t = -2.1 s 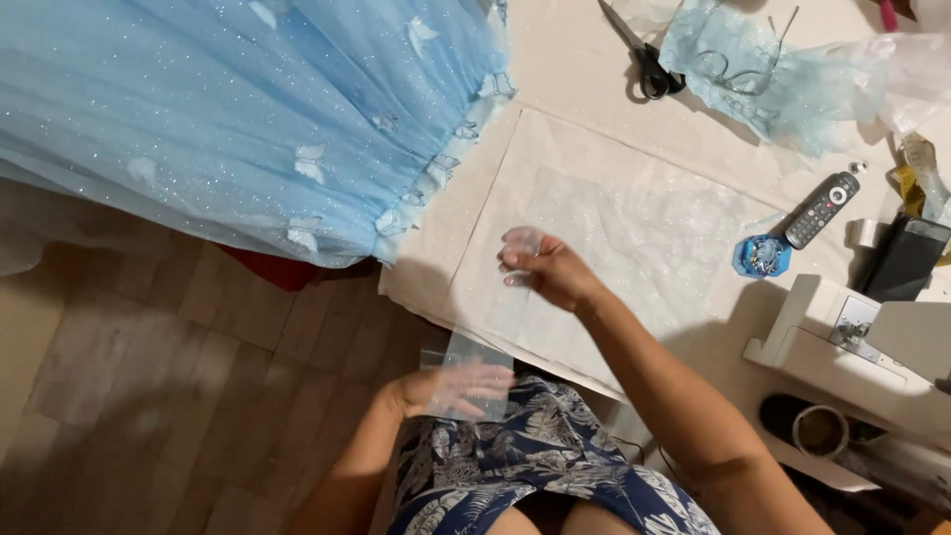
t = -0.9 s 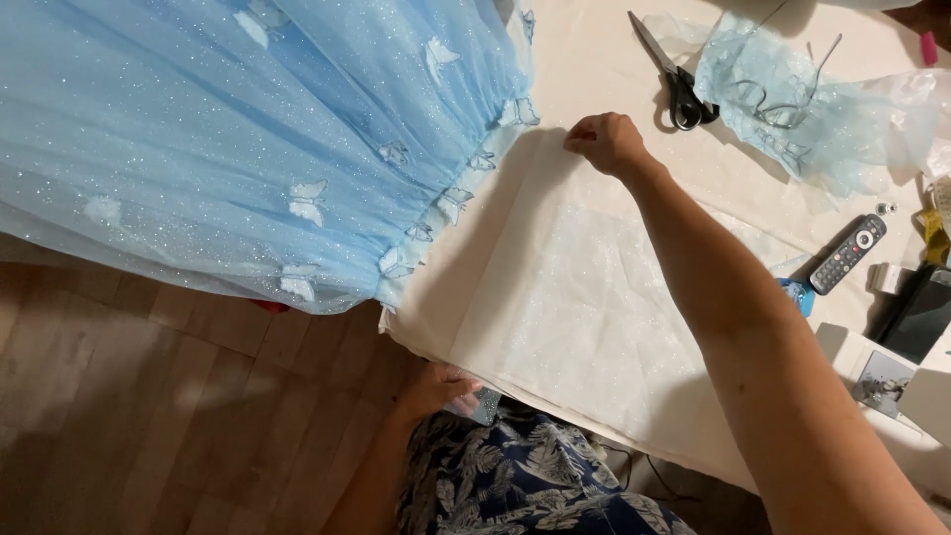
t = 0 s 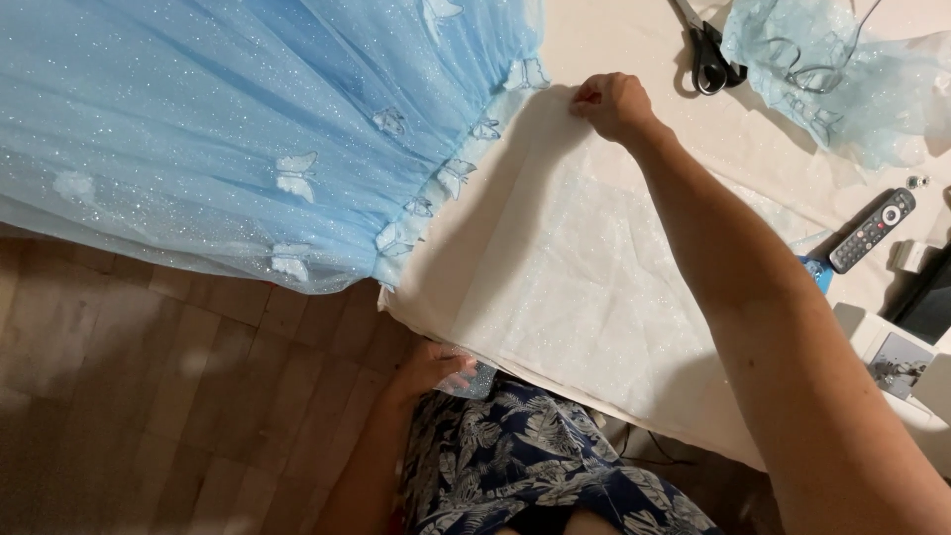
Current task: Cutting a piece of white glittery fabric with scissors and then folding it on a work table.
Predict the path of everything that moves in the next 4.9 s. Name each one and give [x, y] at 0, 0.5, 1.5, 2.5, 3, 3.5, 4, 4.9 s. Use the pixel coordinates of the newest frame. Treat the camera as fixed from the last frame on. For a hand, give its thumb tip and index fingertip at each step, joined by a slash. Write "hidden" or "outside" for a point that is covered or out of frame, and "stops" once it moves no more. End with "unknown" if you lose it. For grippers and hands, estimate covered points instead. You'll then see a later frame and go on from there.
black-handled scissors: [700, 37] [700, 37] [695, 39] [585, 391] [547, 384] [552, 393] [534, 395] [509, 382]
right hand: [573, 107]/[576, 103] [579, 109]/[579, 106] [704, 84]/[723, 69] [587, 424]/[610, 418] [539, 420]/[568, 411] [541, 432]/[566, 416] [511, 433]/[540, 419] [476, 425]/[503, 412]

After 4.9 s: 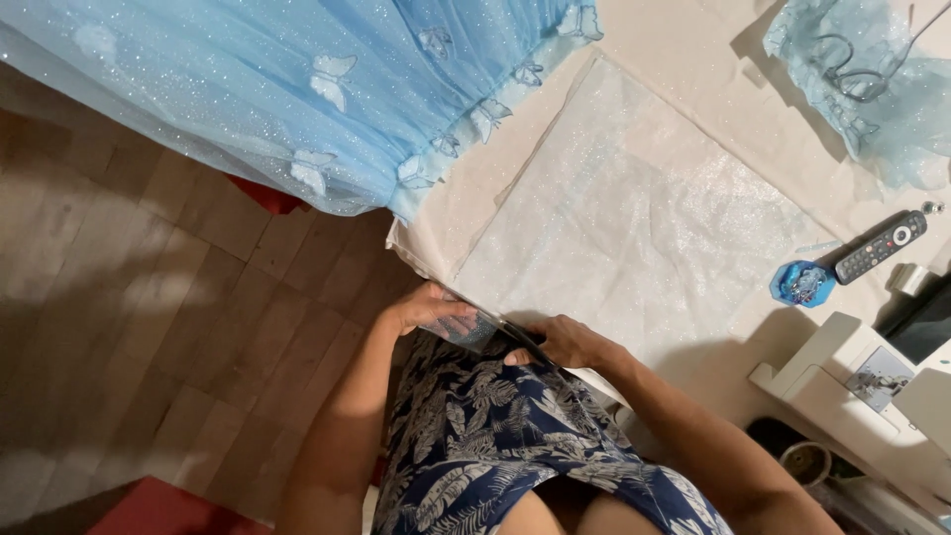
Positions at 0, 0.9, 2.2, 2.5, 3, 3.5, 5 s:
black-handled scissors: [511, 330] [658, 357] [732, 395] stops
white glittery fabric piece: [632, 227] [632, 227] [632, 227] [631, 244] [634, 241] [637, 244] [647, 254]
small clear plastic bag of beads: [465, 328] [432, 381] [454, 338] [464, 319] [458, 309] [464, 312] [460, 323]
left hand: [479, 312]/[475, 316] [446, 368]/[439, 374] [500, 372]/[474, 377] [523, 323]/[530, 312] [519, 317]/[518, 316] [522, 322]/[522, 319] [515, 339]/[519, 324]
right hand: [474, 365]/[499, 360] [643, 399]/[650, 378] [671, 412]/[687, 409] [681, 415]/[683, 413] [684, 413]/[683, 412] [676, 409]/[687, 412] [672, 396]/[677, 384]

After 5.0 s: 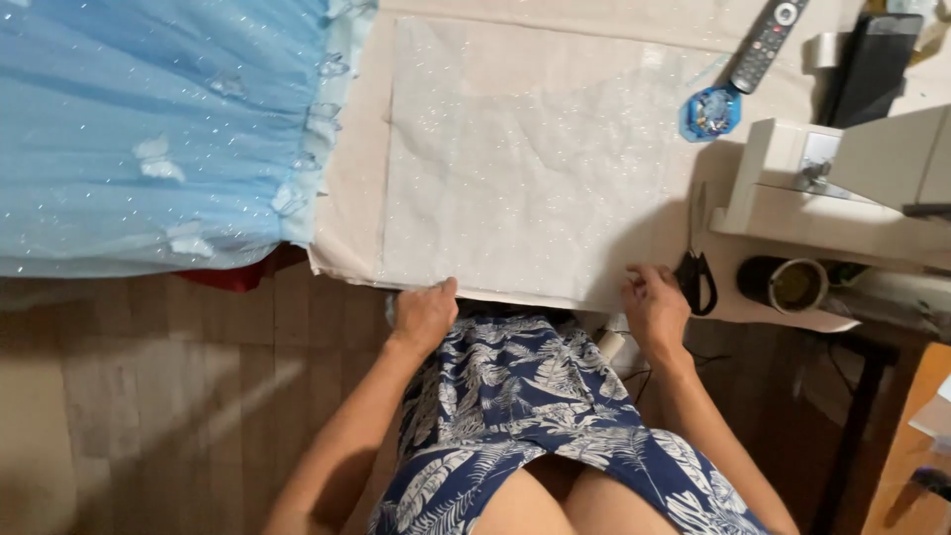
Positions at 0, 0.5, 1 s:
small clear plastic bag of beads: [394, 309] [407, 326] [404, 318]
left hand: [452, 301]/[450, 286] [451, 329]/[448, 286] [445, 326]/[452, 288]
right hand: [626, 285]/[627, 272] [499, 276]/[495, 268] [436, 232]/[447, 229]

